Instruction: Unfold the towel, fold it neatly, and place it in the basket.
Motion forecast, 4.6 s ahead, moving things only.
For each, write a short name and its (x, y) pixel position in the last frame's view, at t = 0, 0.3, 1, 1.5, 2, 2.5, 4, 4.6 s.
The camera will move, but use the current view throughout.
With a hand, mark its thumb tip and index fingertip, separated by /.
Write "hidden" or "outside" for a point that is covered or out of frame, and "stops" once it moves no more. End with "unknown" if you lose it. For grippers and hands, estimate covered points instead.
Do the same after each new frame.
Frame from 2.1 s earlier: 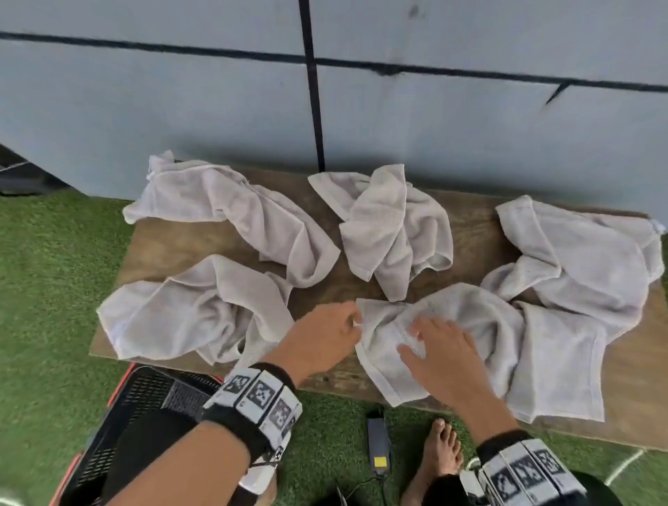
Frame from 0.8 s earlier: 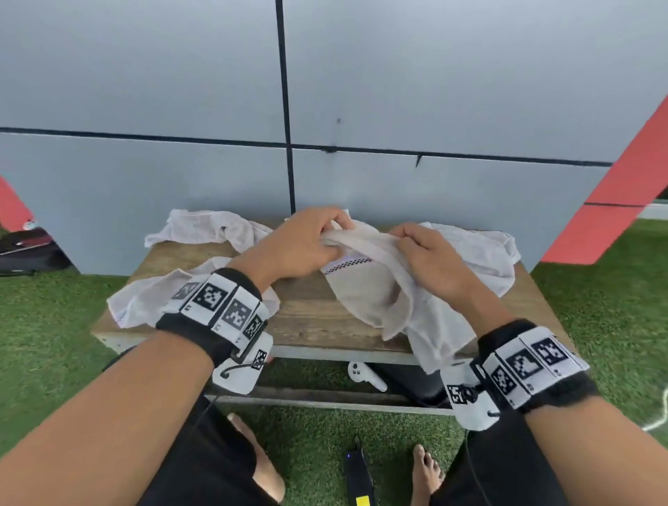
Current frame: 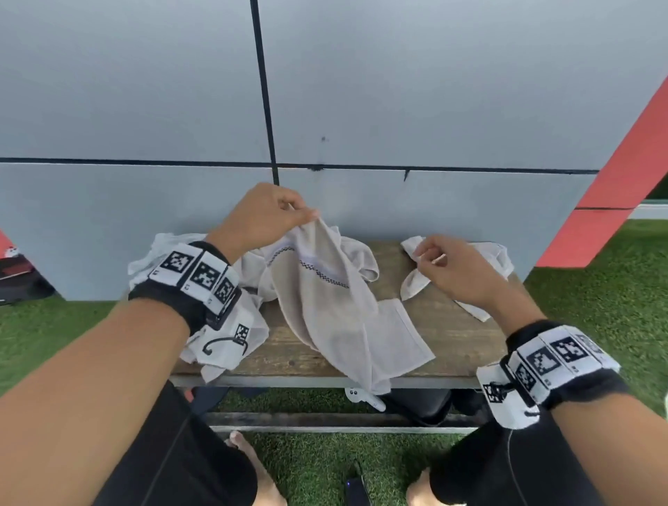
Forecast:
light grey towel with checkered stripe: (339, 308) (343, 311) (343, 304) (353, 323) (361, 306) (381, 301) (382, 346) (390, 191)
left hand: (318, 211)/(304, 222) (350, 228)/(340, 239) (292, 242)/(289, 243) (338, 256)/(337, 265) (353, 249)/(369, 241) (359, 255)/(346, 264) (351, 314)/(337, 322) (353, 182)/(344, 191)
right hand: (427, 264)/(420, 260) (337, 282)/(348, 271) (377, 259)/(401, 275) (351, 283)/(341, 278) (355, 253)/(353, 253) (420, 242)/(433, 263) (411, 325)/(416, 341) (420, 184)/(430, 201)

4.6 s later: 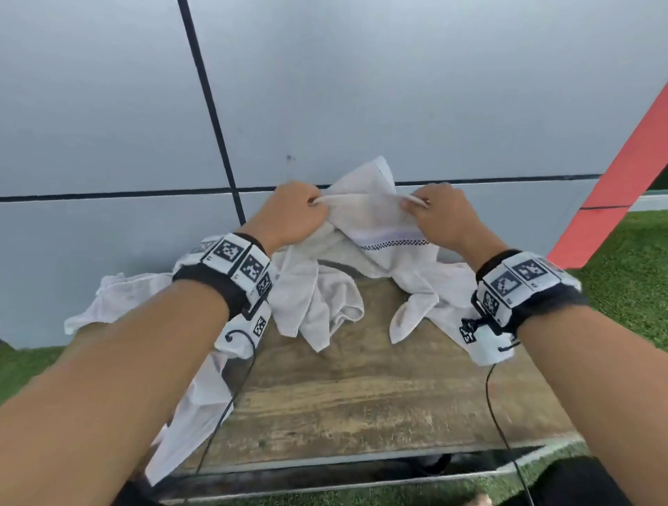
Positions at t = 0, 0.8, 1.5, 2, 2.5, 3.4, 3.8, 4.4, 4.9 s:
light grey towel with checkered stripe: (367, 221) (350, 190) (374, 197) (394, 204) (428, 267) (410, 348) (400, 321) (396, 328) (387, 318)
left hand: (321, 214)/(310, 227) (281, 139)/(286, 142) (314, 147)/(309, 155) (317, 153)/(312, 169) (332, 234)/(331, 247) (329, 281)/(319, 295) (341, 249)/(336, 254) (347, 270)/(338, 274) (296, 276)/(294, 271)
right hand: (404, 211)/(417, 232) (408, 144)/(419, 167) (445, 156)/(439, 171) (485, 171)/(477, 186) (558, 231)/(549, 254) (487, 288)/(496, 305) (458, 252)/(468, 265) (442, 258)/(442, 265) (463, 254)/(457, 256)

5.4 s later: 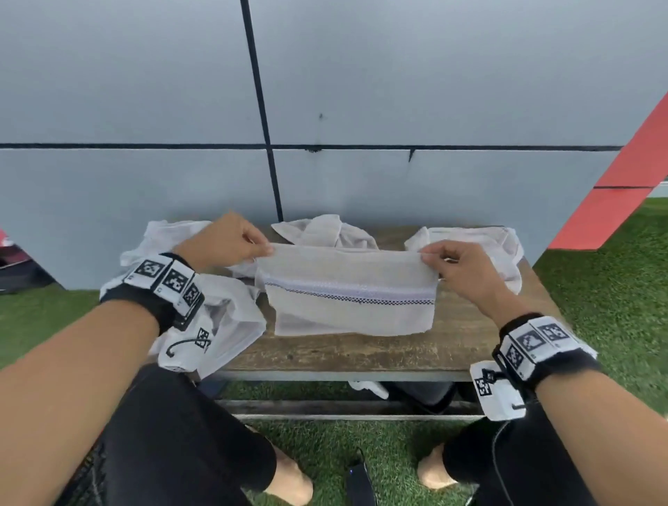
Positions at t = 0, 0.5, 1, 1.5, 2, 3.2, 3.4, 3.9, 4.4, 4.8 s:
light grey towel with checkered stripe: (350, 291) (339, 330) (345, 332) (346, 331) (350, 328) (349, 330) (351, 327) (356, 320) stops
left hand: (275, 247)/(274, 252) (317, 313)/(316, 298) (377, 312)/(376, 303) (377, 309)/(367, 299) (377, 294)/(374, 290) (381, 301)/(371, 295) (375, 305)/(365, 298) (344, 297)/(339, 302) (342, 316)/(335, 312) (325, 314)/(318, 317)
right hand: (428, 253)/(424, 250) (370, 303)/(376, 296) (382, 291)/(368, 299) (375, 299)/(366, 298) (386, 294)/(379, 293) (380, 288)/(379, 290) (389, 285)/(388, 286) (403, 276)/(402, 278) (408, 275)/(406, 277) (415, 275)/(413, 277)

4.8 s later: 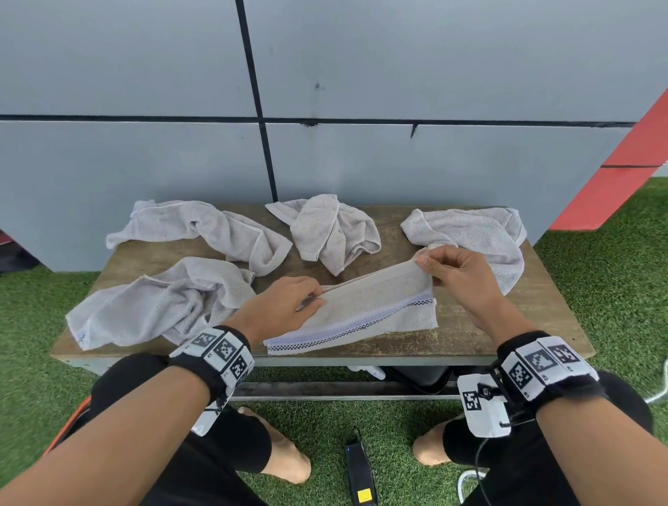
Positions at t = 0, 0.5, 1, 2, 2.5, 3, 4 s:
light grey towel with checkered stripe: (360, 310) (356, 313) (356, 315) (358, 317) (362, 282) (379, 174) (362, 333)
left hand: (324, 300)/(316, 302) (292, 303)/(288, 309) (287, 304)/(282, 311) (283, 313)/(285, 311) (272, 257)/(274, 259) (272, 106)/(274, 109) (275, 342)/(271, 347)
right hand: (418, 259)/(416, 262) (425, 268)/(424, 272) (428, 273)/(427, 278) (432, 274)/(431, 279) (456, 231)/(455, 235) (510, 115)/(513, 116) (456, 340)/(453, 343)

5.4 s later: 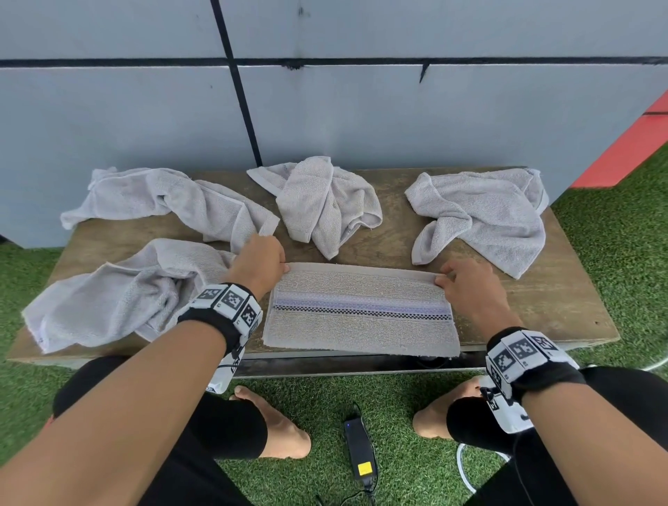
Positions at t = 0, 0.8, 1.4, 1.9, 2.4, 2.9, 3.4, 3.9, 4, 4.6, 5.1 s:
light grey towel with checkered stripe: (361, 309) (360, 235) (357, 290) (357, 292) (355, 292) (353, 289) (354, 289) (348, 289) (347, 289) (354, 296) (364, 311)
left hand: (288, 265)/(282, 270) (260, 225)/(248, 227) (278, 302)/(259, 311) (267, 305)/(254, 316) (312, 282)/(310, 268) (348, 283)/(341, 249) (336, 281)/(322, 247) (310, 280)/(299, 249) (307, 282)/(296, 250) (313, 303)/(284, 282) (328, 337)/(315, 331)
right hand: (439, 279)/(440, 274) (466, 229)/(474, 229) (446, 310)/(460, 328) (445, 317)/(462, 334) (406, 285)/(414, 275) (357, 287)/(363, 253) (368, 284)/(391, 249) (383, 282)/(413, 251) (385, 282)/(414, 251) (402, 298)/(411, 296) (402, 298)/(400, 287)

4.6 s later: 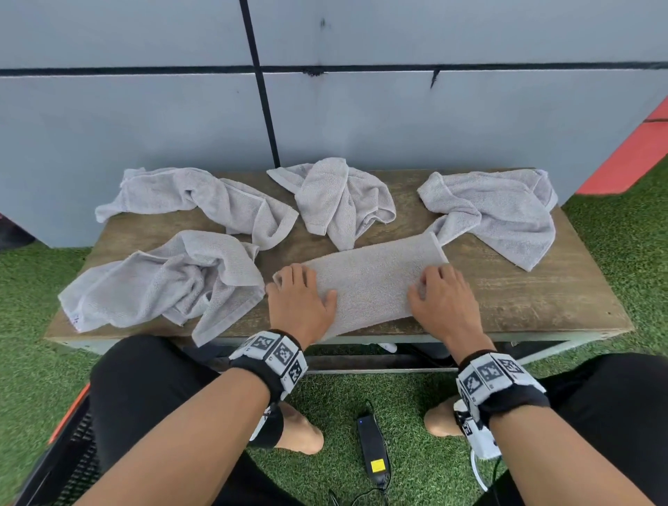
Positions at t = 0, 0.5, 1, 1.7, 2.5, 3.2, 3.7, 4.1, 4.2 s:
light grey towel with checkered stripe: (371, 284) (381, 297) (387, 295) (390, 293) (399, 288) (393, 313) (386, 301) stops
left hand: (331, 289)/(302, 271) (346, 320)/(333, 315) (317, 348)/(363, 308) (345, 348)/(362, 341) (384, 299)/(378, 303) (363, 281)/(352, 297) (360, 260)/(349, 269) (362, 253)/(348, 261) (361, 254)/(348, 261)
right hand: (417, 285)/(426, 284) (417, 285)/(415, 276) (432, 343)/(404, 301) (437, 366)/(406, 304) (420, 369)/(407, 305) (420, 319)/(422, 327) (413, 278)/(420, 300) (417, 268)/(423, 291) (416, 268)/(424, 291)

